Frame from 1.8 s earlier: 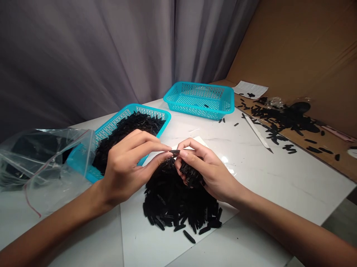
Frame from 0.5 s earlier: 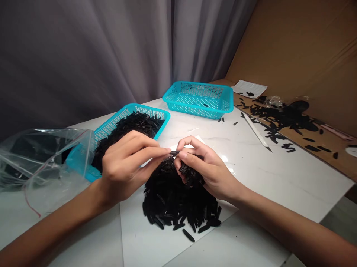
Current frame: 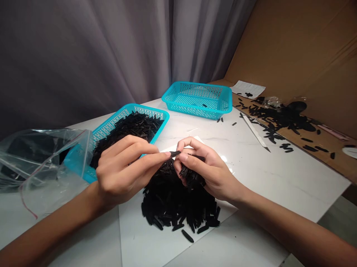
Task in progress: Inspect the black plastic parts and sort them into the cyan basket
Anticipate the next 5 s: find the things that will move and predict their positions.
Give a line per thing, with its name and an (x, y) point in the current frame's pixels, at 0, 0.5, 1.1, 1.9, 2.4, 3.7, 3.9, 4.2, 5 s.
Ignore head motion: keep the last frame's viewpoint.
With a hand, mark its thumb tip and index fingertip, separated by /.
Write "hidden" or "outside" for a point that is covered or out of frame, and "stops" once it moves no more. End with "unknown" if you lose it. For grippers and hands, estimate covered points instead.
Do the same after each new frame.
handful of black plastic parts: (192, 176) (193, 177) (195, 175) (193, 179) (194, 174) (195, 161) (193, 163) (192, 162) (197, 151)
small black plastic part: (175, 154) (174, 154) (176, 156) (176, 162) (171, 151) hidden hidden hidden hidden
left hand: (165, 152)/(170, 157) (157, 151)/(169, 157) (167, 157)/(168, 167) (169, 168)/(171, 170) (164, 153)/(165, 154) (191, 169)/(198, 155) (189, 164)/(193, 163) (175, 153)/(175, 154) (175, 150)/(175, 146)
right hand: (179, 152)/(180, 154) (179, 152)/(178, 159) (181, 153)/(184, 160) (177, 159)/(181, 165) (176, 154)/(180, 160) (188, 143)/(185, 143) (185, 147)/(181, 146) (181, 142)/(177, 150) (176, 150)/(182, 154)

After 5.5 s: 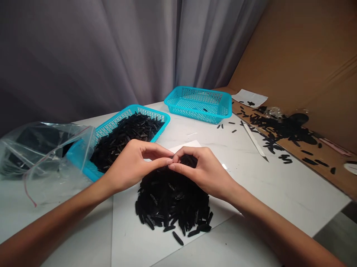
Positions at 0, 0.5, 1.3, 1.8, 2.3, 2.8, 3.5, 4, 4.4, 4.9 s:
small black plastic part: (172, 159) (171, 155) (170, 153) (170, 157) (169, 154) (173, 153) (172, 156) (169, 150) (172, 153) (170, 154)
left hand: (173, 159)/(176, 157) (172, 152)/(171, 151) (171, 145)/(171, 143) (172, 153)/(174, 153) (168, 149)/(169, 151) (165, 138)/(168, 147) (171, 156)/(170, 157) (170, 154)/(166, 155) (171, 157)/(169, 155) (165, 156)/(169, 156)
right hand: (169, 163)/(172, 166) (171, 154)/(169, 160) (169, 157)/(174, 163) (169, 161)/(174, 164) (171, 157)/(171, 159) (171, 159)/(174, 163) (179, 158)/(171, 157) (170, 160)/(169, 156) (173, 154)/(175, 159) (173, 156)/(174, 156)

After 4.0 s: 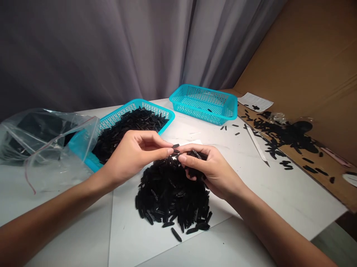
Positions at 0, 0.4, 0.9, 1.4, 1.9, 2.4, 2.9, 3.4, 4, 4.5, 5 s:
handful of black plastic parts: (195, 166) (196, 165) (196, 159) (196, 166) (191, 174) (197, 164) (201, 169) (199, 169) (199, 167) (193, 170) (194, 167)
left hand: (176, 151)/(171, 152) (177, 154)/(174, 152) (170, 153)/(175, 153) (161, 141)/(163, 133) (177, 161)/(179, 162) (175, 153)/(176, 151) (174, 154)/(178, 154) (173, 154)/(177, 156) (154, 130)/(153, 121) (177, 158)/(182, 156) (176, 155)/(176, 148)
right hand: (176, 157)/(174, 153) (179, 151)/(180, 156) (179, 153)/(179, 153) (183, 143)/(174, 150) (175, 152)/(169, 163) (182, 149)/(179, 155) (184, 149)/(186, 159) (184, 148)/(187, 160) (186, 142)/(178, 151) (182, 144)/(175, 159) (180, 150)/(179, 160)

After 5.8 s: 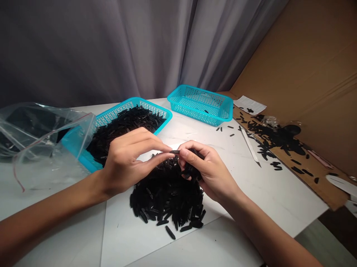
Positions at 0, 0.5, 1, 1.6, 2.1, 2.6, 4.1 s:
handful of black plastic parts: (191, 168) (192, 168) (191, 169) (187, 173) (189, 170) (189, 164) (192, 160)
left hand: (172, 154)/(170, 152) (172, 153)/(170, 155) (174, 156)/(171, 156) (180, 174)/(184, 167) (170, 153)/(175, 150) (171, 153)/(177, 148) (175, 154)/(175, 150)
right hand: (179, 148)/(179, 158) (179, 150)/(180, 157) (180, 147)/(182, 162) (181, 142)/(171, 161) (178, 145)/(177, 160) (176, 148)/(177, 156) (174, 152)/(174, 156)

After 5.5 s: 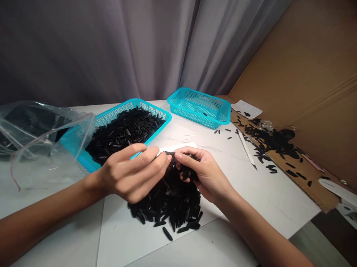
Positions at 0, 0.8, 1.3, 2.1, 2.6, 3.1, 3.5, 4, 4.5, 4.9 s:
handful of black plastic parts: (188, 170) (188, 170) (191, 169) (182, 175) (184, 170) (188, 165) (187, 166) (188, 166) (187, 166) (188, 169)
left hand: (157, 162)/(173, 168) (172, 152)/(170, 156) (143, 122)/(143, 120) (172, 166)/(175, 166) (172, 155)/(168, 157) (173, 150)/(173, 158) (173, 150)/(174, 158) (170, 153)/(172, 150) (173, 158)/(172, 154) (171, 155)/(171, 153)
right hand: (174, 154)/(173, 159) (173, 152)/(175, 161) (178, 147)/(174, 151) (172, 151)/(170, 167) (173, 151)/(171, 160) (177, 149)/(175, 157) (177, 150)/(174, 158) (176, 151)/(175, 157) (174, 152)/(174, 159) (175, 151)/(174, 160)

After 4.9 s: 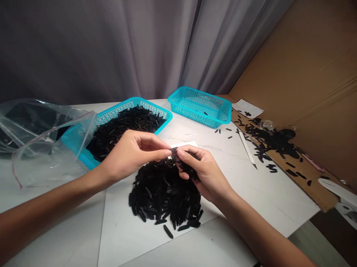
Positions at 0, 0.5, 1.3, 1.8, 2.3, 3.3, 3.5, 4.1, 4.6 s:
small black plastic part: (174, 151) (174, 149) (174, 149) (172, 155) (172, 155) (177, 150) (182, 145) (176, 148) (168, 143)
left hand: (171, 154)/(172, 152) (171, 150)/(173, 149) (172, 153)/(174, 150) (159, 170)/(174, 179) (161, 167)/(179, 176) (176, 155)/(174, 150) (176, 154)/(173, 147) (165, 143)/(167, 134) (169, 144)/(166, 140)
right hand: (176, 150)/(174, 159) (176, 149)/(176, 156) (176, 151)/(176, 153) (176, 152)/(175, 160) (176, 154)/(175, 158) (181, 148)/(179, 152) (184, 144)/(184, 151) (178, 149)/(178, 153) (166, 163)/(156, 158)

